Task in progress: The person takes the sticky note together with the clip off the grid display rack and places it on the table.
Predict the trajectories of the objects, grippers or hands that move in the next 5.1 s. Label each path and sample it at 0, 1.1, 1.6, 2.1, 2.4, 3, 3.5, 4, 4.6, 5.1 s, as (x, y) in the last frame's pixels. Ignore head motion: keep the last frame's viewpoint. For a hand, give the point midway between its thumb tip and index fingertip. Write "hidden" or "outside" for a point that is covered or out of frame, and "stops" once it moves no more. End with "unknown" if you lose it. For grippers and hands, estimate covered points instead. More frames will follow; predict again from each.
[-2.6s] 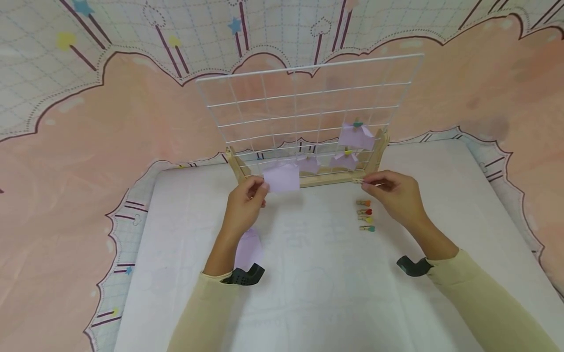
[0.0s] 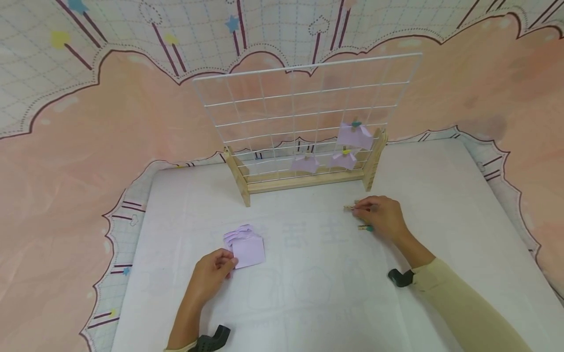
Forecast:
left hand: (230, 260) (231, 264) (230, 264) (231, 263) (231, 264) (231, 264) (231, 263) (231, 258) (243, 236) (259, 219)
right hand: (349, 210) (346, 211) (346, 211) (346, 209) (345, 209) (346, 208) (350, 206) (353, 205) (357, 196) (359, 187)

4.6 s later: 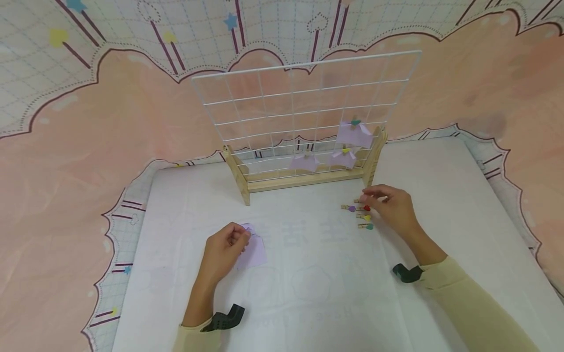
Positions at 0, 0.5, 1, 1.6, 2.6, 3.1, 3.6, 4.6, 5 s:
left hand: (243, 235) (258, 218) (272, 204) (282, 185) (286, 167) stops
right hand: (357, 195) (359, 186) (351, 180) (334, 171) (306, 156) (299, 153) (297, 151) (299, 156) (299, 155)

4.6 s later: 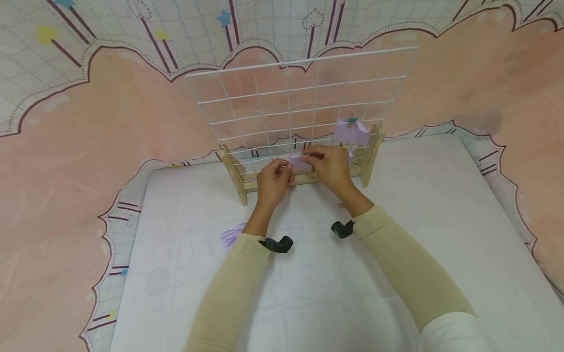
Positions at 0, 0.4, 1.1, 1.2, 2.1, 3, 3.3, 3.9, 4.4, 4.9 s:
purple sticky note: (300, 162) (299, 164) (297, 171) (296, 171) (288, 177) (282, 190) (280, 193) (267, 208) (256, 222) (250, 236)
wooden clip with pale pink decoration: (302, 154) (302, 153) (302, 154) (303, 155) (313, 164) (328, 182) (335, 186) (339, 194) (346, 201) (348, 207)
left hand: (286, 166) (285, 166) (279, 173) (279, 174) (272, 181) (263, 193) (261, 196) (250, 212) (239, 225) (231, 239)
right hand: (296, 155) (296, 154) (298, 152) (299, 152) (307, 164) (325, 180) (331, 186) (338, 197) (346, 204) (351, 211)

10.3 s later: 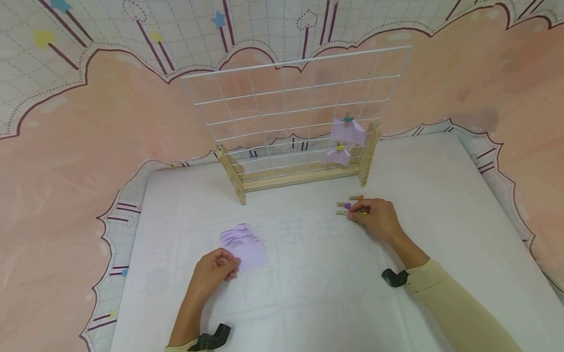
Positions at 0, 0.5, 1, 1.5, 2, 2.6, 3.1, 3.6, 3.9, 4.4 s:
right hand: (344, 213) (345, 212) (346, 210) (350, 203) (352, 191) (345, 171) (337, 149) (341, 124) (341, 117) (338, 115)

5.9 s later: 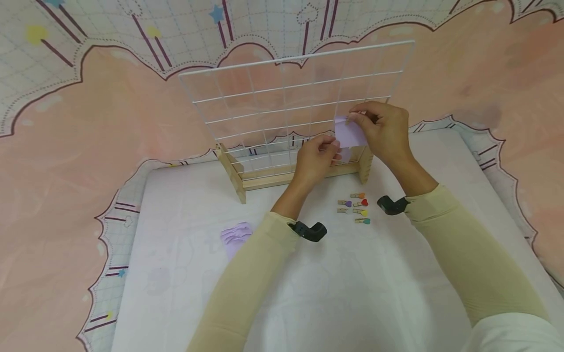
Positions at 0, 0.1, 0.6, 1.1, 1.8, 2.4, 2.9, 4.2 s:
purple sticky note: (350, 131) (350, 131) (351, 132) (351, 136) (339, 150) (325, 159) (311, 163) (275, 198)
wooden clip with green decoration: (350, 115) (350, 115) (349, 116) (349, 117) (353, 120) (354, 134) (356, 148) (355, 201)
left hand: (332, 142) (332, 142) (332, 144) (330, 147) (315, 159) (302, 166) (289, 172) (256, 208)
right hand: (343, 112) (343, 113) (343, 112) (346, 111) (350, 114) (352, 133) (354, 149) (353, 201)

